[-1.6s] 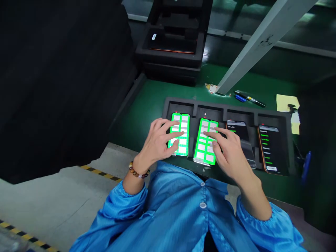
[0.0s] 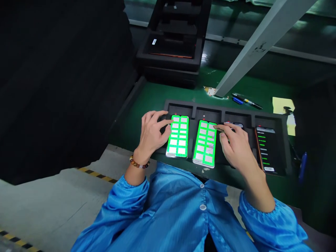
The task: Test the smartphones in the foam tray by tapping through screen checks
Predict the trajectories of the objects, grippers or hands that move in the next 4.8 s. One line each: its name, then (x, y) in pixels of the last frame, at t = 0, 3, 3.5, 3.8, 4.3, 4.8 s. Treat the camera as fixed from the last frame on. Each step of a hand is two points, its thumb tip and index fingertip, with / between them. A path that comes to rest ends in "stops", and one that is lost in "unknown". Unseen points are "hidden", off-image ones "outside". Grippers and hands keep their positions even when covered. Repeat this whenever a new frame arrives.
black foam tray: (222, 141) (212, 141) stops
blue-edged smartphone: (178, 137) (170, 123) (171, 127) stops
blue-edged smartphone: (205, 143) (196, 133) (199, 137) stops
orange-edged smartphone: (237, 146) (229, 142) (224, 144) stops
orange-edged smartphone: (269, 150) (277, 153) (259, 154) stops
left hand: (168, 125)/(174, 123) (150, 122)/(151, 130) (168, 130)/(171, 121) (175, 129)/(180, 119) (179, 135)/(183, 133) (176, 134)/(182, 127)

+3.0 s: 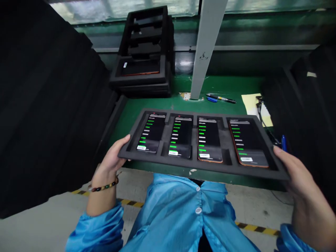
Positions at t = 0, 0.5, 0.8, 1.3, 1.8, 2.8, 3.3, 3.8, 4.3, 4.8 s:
orange-edged smartphone: (248, 143) (239, 146) stops
left hand: (131, 136)/(133, 143) (150, 140)/(152, 130) (155, 138)/(159, 127) (158, 143)/(164, 140) (156, 142)/(162, 134) (194, 143)/(203, 133) (162, 142)/(169, 135) (159, 141)/(166, 135) (168, 149)/(176, 142) (167, 145)/(178, 136)

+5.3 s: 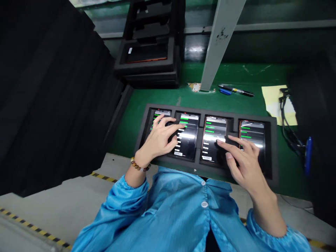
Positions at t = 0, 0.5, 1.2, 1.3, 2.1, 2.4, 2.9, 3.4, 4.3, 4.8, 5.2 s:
left hand: (172, 136)/(183, 127) (149, 131)/(157, 124) (148, 130)/(156, 121) (148, 130)/(156, 124) (149, 129)/(156, 125) (149, 129)/(156, 122) (150, 129)/(156, 122) (148, 134)/(156, 129) (147, 133)/(153, 126) stops
right hand: (228, 154)/(218, 145) (230, 154)/(220, 145) (264, 160)/(258, 145) (266, 160)/(260, 146) (265, 160)/(257, 148) (263, 160)/(256, 148) (263, 160)/(258, 147) (262, 160)/(258, 146) (265, 159)/(255, 148) (267, 159)/(257, 146) (229, 156)/(219, 145)

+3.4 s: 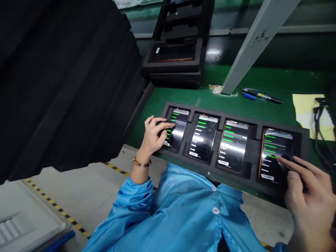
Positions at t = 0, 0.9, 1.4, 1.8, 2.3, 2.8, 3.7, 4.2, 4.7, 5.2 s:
left hand: (166, 130)/(173, 127) (166, 129)/(171, 123) (165, 129)/(170, 123) (165, 130)/(171, 123) (163, 130)/(171, 123) (165, 130)/(171, 122) (168, 127)/(173, 118) (185, 126)/(178, 107) (185, 120)/(176, 106) (186, 123)/(175, 105)
right hand: (289, 173)/(285, 158) (293, 172)/(281, 159) (296, 173)/(283, 157) (250, 164)/(239, 150) (224, 147)/(215, 134) (243, 157)/(234, 145) (283, 169)/(275, 155) (282, 168)/(275, 154) (285, 169)/(278, 154) (289, 170)/(282, 156)

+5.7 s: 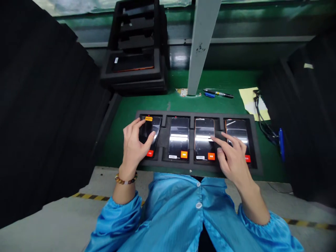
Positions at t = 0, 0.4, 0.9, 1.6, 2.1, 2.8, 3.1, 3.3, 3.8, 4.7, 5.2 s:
blue-edged smartphone: (150, 137) (150, 137) (150, 137) (150, 137) (150, 137) (150, 137) (150, 137) (150, 137) (150, 137) (133, 134) (147, 137)
orange-edged smartphone: (238, 141) (238, 141) (238, 141) (238, 141) (238, 141) (238, 141) (238, 141) (238, 141) (238, 141) (260, 141) (241, 141)
left hand: (154, 133)/(147, 121) (150, 133)/(145, 124) (139, 136)/(141, 129) (137, 140)/(142, 130) (142, 137)/(145, 127) (157, 141)/(145, 124) (152, 139)/(151, 130) (152, 142)/(150, 133) (154, 142)/(153, 135) (135, 129)/(130, 121) (151, 135)/(137, 119)
right hand: (222, 150)/(212, 139) (191, 148)/(182, 138) (226, 153)/(217, 143) (226, 153)/(218, 143) (226, 152)/(218, 142) (230, 148)/(242, 133) (232, 148)/(248, 132) (232, 148)/(247, 132) (228, 147)/(247, 131) (255, 143)/(263, 129) (232, 141)/(253, 128)

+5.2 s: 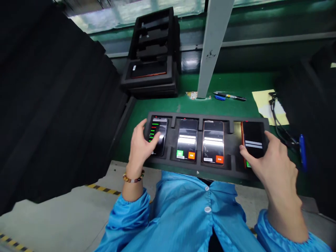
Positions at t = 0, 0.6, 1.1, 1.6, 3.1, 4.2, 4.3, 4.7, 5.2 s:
blue-edged smartphone: (157, 137) (157, 136) (152, 134) (145, 134) (145, 135) (159, 136) stops
blue-edged smartphone: (187, 140) (187, 140) (187, 140) (187, 140) (187, 140) (187, 138) (184, 137) (175, 135) (173, 135)
orange-edged smartphone: (213, 142) (213, 142) (213, 142) (213, 142) (213, 142) (218, 141) (219, 142) (233, 142) (234, 143)
orange-edged smartphone: (253, 145) (254, 145) (255, 145) (262, 147) hidden (251, 145) stops
left hand: (161, 134)/(149, 119) (166, 137)/(158, 128) (153, 133)/(144, 121) (142, 130)/(143, 123) (146, 134)/(142, 124) (196, 138)/(191, 114) (192, 137)/(188, 112) (179, 132)/(171, 108) (176, 131)/(169, 110)
right hand: (242, 145)/(267, 133) (241, 145)/(269, 133) (245, 146)/(270, 133) (256, 149)/(275, 132) unknown

